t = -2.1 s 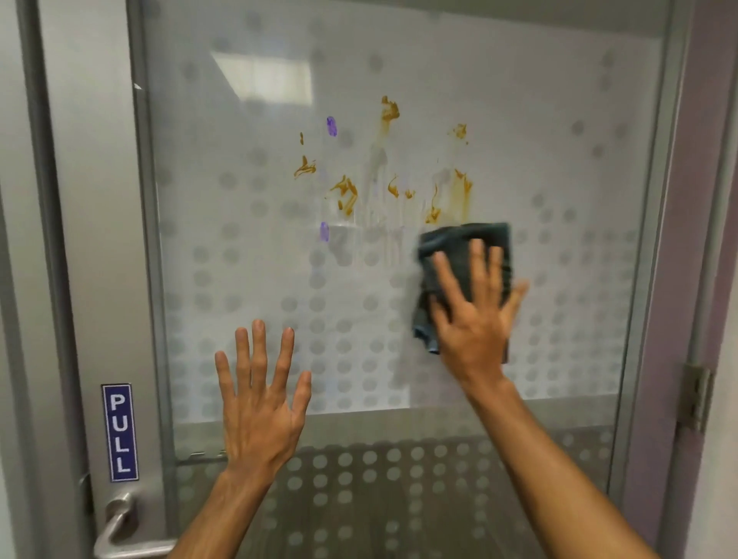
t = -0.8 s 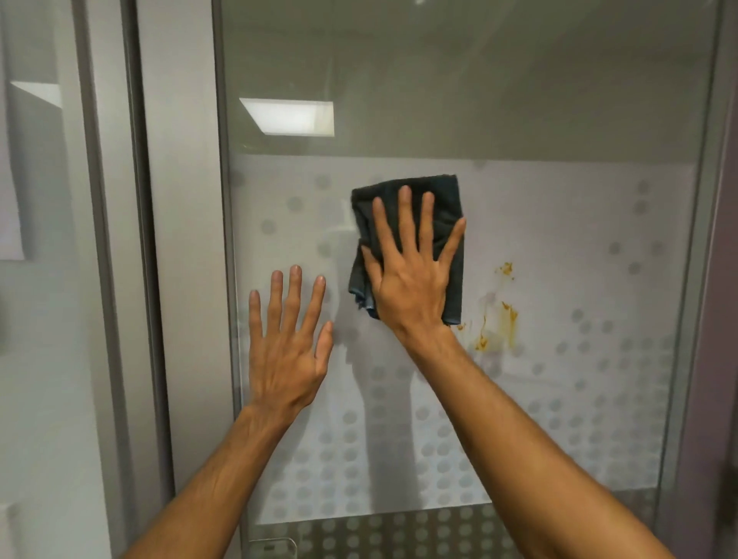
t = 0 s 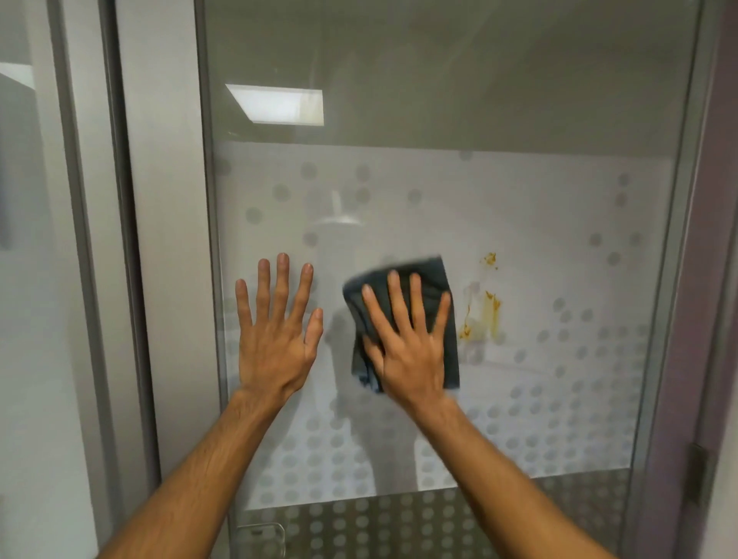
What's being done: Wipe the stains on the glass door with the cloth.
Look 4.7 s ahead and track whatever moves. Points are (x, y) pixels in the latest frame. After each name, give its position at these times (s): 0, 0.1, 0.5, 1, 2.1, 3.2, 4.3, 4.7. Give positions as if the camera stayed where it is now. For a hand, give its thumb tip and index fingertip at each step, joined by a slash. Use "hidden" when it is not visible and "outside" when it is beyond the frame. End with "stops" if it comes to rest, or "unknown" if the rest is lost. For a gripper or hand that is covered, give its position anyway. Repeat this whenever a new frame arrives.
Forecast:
dark teal cloth: (402, 323) (410, 255) (477, 283) (453, 371) (475, 384) (428, 408) (387, 402) (462, 210)
left hand: (316, 312)/(298, 267) (316, 313)/(298, 266) (316, 311)/(298, 266) (318, 310)/(300, 262) (388, 326)/(368, 275) (332, 331)/(316, 283) (302, 331)/(286, 284) (334, 334)/(319, 285)
right hand: (364, 319)/(371, 278) (369, 265)/(373, 221) (441, 269)/(468, 237) (443, 374)/(419, 358) (461, 405)/(438, 384) (422, 410)/(388, 407) (382, 414)/(346, 405) (447, 220)/(450, 177)

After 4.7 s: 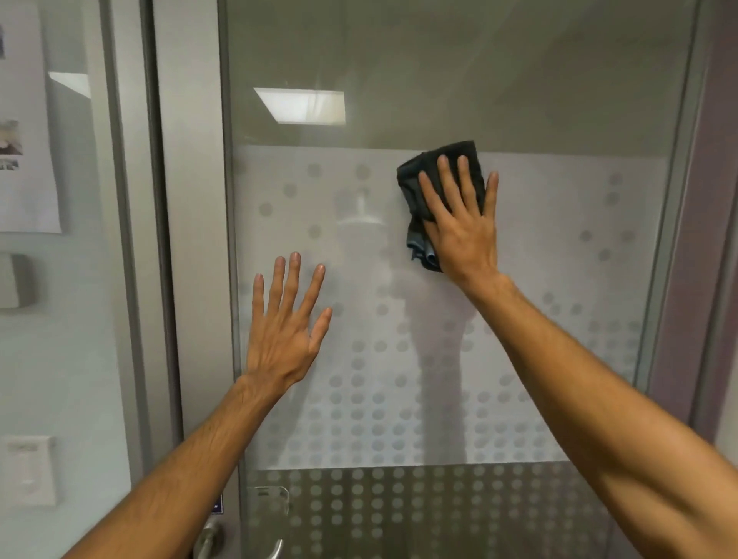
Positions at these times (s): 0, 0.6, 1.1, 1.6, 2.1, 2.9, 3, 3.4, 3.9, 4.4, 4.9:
dark teal cloth: (443, 202) (457, 388) (540, 204) (510, 411) (559, 273) (504, 371) (498, 397) (486, 491) outside outside outside
left hand: (325, 312)/(312, 268) (392, 331)/(383, 290) (429, 317)/(419, 276) (454, 338)/(445, 296) (475, 326)/(466, 284) (461, 333)/(446, 290) (466, 347)/(447, 303) (484, 453)/(480, 452) (443, 532)/(436, 522) outside outside
right hand: (430, 211)/(432, 171) (447, 404)/(421, 391) (543, 224)/(526, 190) (493, 442)/(477, 412) (578, 281)/(554, 254) (495, 408)/(484, 363) (494, 423)/(476, 390) (481, 522)/(459, 498) outside/(447, 529) outside outside

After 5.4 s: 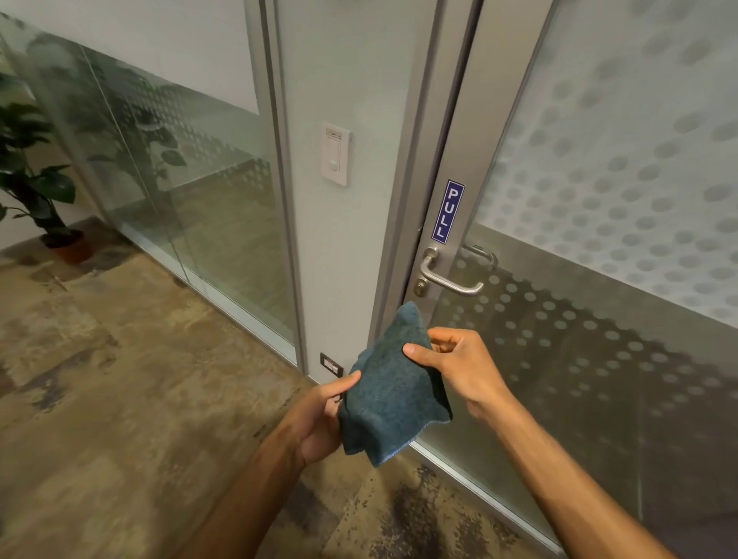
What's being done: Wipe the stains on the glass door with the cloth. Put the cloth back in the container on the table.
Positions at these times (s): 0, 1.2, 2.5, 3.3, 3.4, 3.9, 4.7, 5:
dark teal cloth: (393, 386) (237, 359) outside outside outside outside outside outside
left hand: (367, 377)/(379, 382) (208, 380)/(196, 362) outside outside outside outside outside outside
right hand: (404, 348)/(406, 349) (263, 355)/(254, 336) outside outside outside outside outside outside

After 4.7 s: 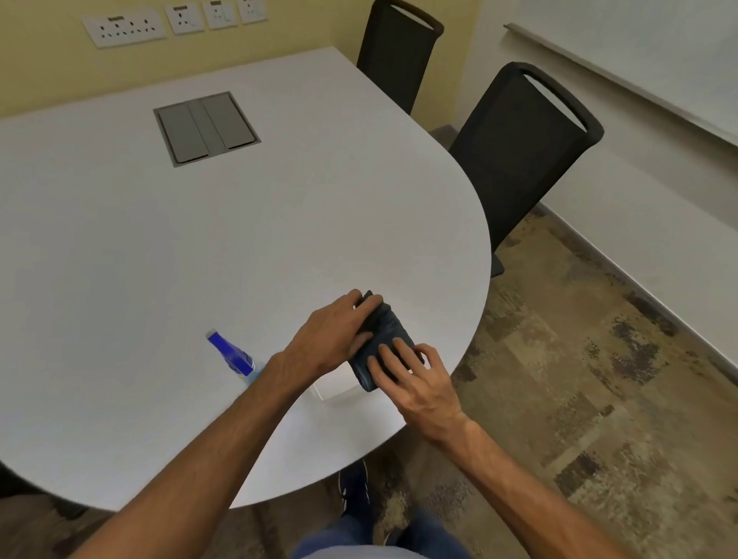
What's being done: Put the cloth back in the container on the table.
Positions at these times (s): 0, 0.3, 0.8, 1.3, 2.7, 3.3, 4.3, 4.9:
blue spray bottle: (248, 365) (248, 365) (248, 365) (248, 365) (248, 365) (251, 375) (322, 343) (321, 347)
left hand: (368, 331)/(378, 298) (355, 335)/(372, 290) (355, 340)/(375, 309) (362, 346)/(375, 314) (301, 391)/(292, 377) (221, 415)/(197, 396) (296, 375)/(268, 347) (297, 376)/(269, 348)
right hand: (394, 371)/(381, 356) (385, 367)/(368, 347) (383, 369)/(366, 350) (377, 362)/(365, 348) (297, 366)/(287, 341) (232, 392)/(241, 365) (306, 352)/(317, 327) (304, 364)/(317, 324)

